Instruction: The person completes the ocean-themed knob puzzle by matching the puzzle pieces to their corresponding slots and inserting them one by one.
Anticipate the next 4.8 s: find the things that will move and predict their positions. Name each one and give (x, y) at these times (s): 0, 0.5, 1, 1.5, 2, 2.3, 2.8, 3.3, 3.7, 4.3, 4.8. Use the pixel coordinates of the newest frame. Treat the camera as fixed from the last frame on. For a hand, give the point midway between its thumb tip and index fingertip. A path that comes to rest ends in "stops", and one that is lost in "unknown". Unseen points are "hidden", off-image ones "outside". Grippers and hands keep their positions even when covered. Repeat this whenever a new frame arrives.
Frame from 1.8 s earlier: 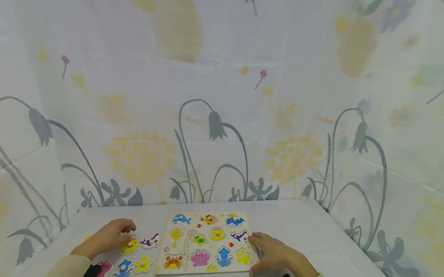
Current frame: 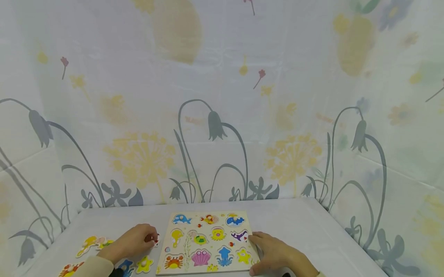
purple whale puzzle piece: (151, 241) (153, 240) (156, 236) (169, 233) (189, 230) (201, 230) (225, 234) (239, 236) (241, 236) stops
left hand: (158, 242) (157, 243) (161, 237) (173, 233) (192, 231) (205, 231) (228, 237) (239, 238) (241, 235) stops

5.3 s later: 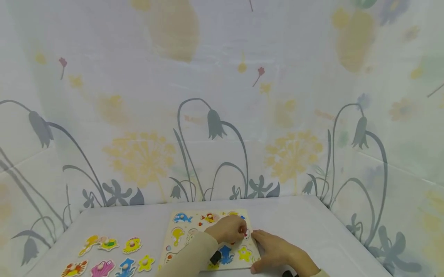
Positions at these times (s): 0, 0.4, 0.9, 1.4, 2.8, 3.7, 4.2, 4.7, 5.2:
left hand: (245, 235) (245, 234) (242, 234) (228, 240) (180, 247) (150, 242) (141, 241) stops

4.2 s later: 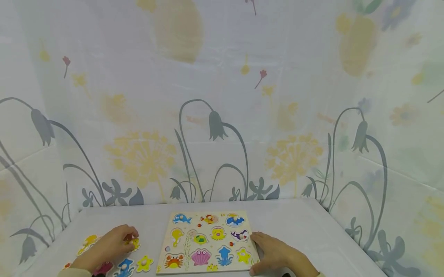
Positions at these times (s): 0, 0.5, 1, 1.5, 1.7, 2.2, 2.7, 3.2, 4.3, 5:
round yellow fish puzzle piece: (132, 245) (132, 245) (132, 245) (132, 245) (132, 245) (139, 241) (161, 240) (184, 240) (214, 235) (219, 234)
left hand: (140, 241) (137, 243) (137, 243) (137, 243) (137, 243) (144, 239) (167, 238) (189, 238) (216, 235) (222, 231)

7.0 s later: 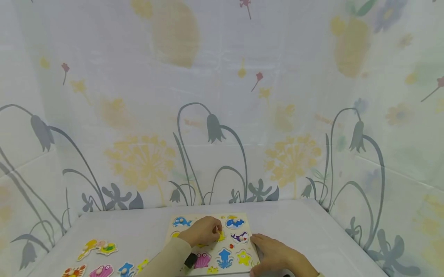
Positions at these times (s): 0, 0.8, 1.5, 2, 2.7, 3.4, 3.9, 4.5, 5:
left hand: (223, 234) (212, 234) (198, 240) (187, 244) (169, 245) (144, 245) (127, 245) (112, 246) (109, 247)

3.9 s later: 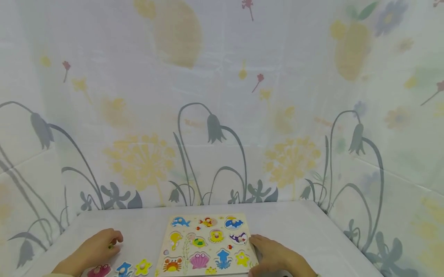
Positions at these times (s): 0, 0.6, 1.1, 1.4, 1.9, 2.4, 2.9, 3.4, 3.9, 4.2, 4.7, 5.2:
green and yellow turtle puzzle piece: (105, 248) (105, 248) (102, 250) (102, 250) (101, 251) (102, 251) (111, 248) (128, 244) (146, 242) (157, 241) (171, 240) (186, 240)
left hand: (125, 244) (110, 245) (108, 247) (106, 248) (105, 248) (105, 249) (113, 246) (130, 242) (148, 240) (158, 239) (172, 238) (187, 238)

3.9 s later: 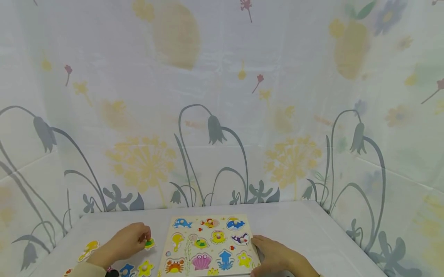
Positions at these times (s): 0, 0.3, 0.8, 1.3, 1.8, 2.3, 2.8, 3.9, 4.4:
green and yellow turtle puzzle piece: (148, 243) (159, 242) (173, 241) (188, 241) (198, 242) stops
left hand: (150, 242) (160, 241) (174, 239) (189, 239) (199, 239) (202, 240) stops

